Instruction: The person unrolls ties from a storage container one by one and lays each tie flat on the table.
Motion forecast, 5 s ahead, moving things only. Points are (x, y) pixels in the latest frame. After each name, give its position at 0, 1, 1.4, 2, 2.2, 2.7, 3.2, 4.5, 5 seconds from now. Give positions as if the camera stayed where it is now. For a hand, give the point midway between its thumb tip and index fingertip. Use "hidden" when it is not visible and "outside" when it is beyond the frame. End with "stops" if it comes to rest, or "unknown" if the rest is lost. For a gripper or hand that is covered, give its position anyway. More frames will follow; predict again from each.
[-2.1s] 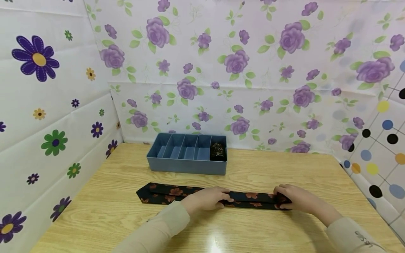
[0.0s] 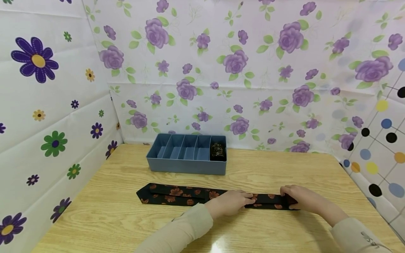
left hand: (246, 202) (247, 203) (246, 203) (246, 202) (246, 202) (243, 201) (241, 202) (258, 205) (261, 204)
right hand: (281, 203) (287, 203) (289, 203) (292, 202) (294, 202) (297, 203) (299, 203) (304, 202) (308, 201)

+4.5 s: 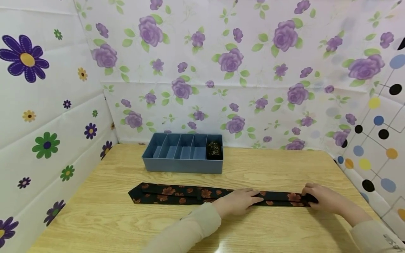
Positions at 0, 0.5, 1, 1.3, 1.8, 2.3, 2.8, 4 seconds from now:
right hand: (300, 199) (303, 198) (308, 195) (310, 198) (316, 197) (321, 197) stops

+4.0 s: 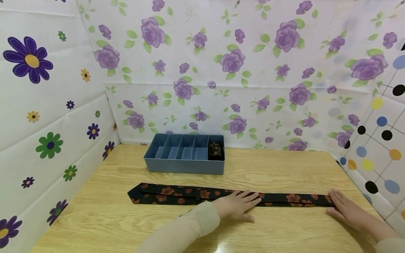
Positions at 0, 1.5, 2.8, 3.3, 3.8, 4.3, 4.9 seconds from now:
left hand: (256, 208) (248, 209) (208, 179) (196, 166) (192, 153) (193, 151) unknown

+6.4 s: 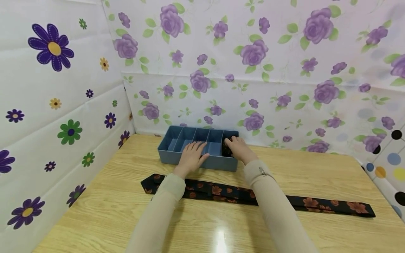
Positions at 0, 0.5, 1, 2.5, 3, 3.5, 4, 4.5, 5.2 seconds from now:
black tie with gold pattern: (227, 148) (226, 148) (226, 149) (229, 146) (230, 144) (230, 144) (232, 143) (236, 147) (236, 167)
right hand: (225, 151) (225, 151) (223, 151) (225, 144) (227, 140) (227, 142) (231, 141) (237, 144) (238, 162)

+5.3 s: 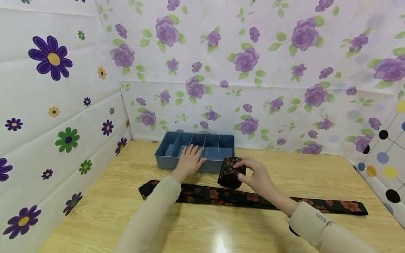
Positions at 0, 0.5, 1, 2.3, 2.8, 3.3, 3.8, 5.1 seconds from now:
black tie with gold pattern: (231, 173) (232, 186) (228, 198) (232, 216) (231, 217) (234, 216) (239, 218) (244, 221)
left hand: (203, 153) (211, 164) (222, 182) (228, 207) (222, 210) (222, 217) (228, 224) (230, 224)
right hand: (233, 169) (233, 183) (231, 194) (232, 209) (233, 208) (236, 210) (238, 214) (249, 218)

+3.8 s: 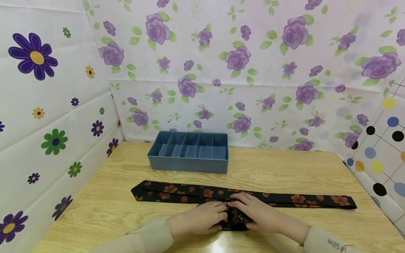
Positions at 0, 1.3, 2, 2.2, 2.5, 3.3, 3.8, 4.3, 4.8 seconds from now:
black tie with gold pattern: (233, 216) (237, 219) (230, 219) (231, 219) (235, 220) (239, 222) (241, 223) stops
left hand: (222, 223) (224, 223) (213, 222) (216, 222) (225, 222) (232, 222) (233, 223) stops
right hand: (232, 213) (243, 215) (237, 217) (237, 216) (237, 215) (241, 214) (245, 216) (250, 218) (255, 218)

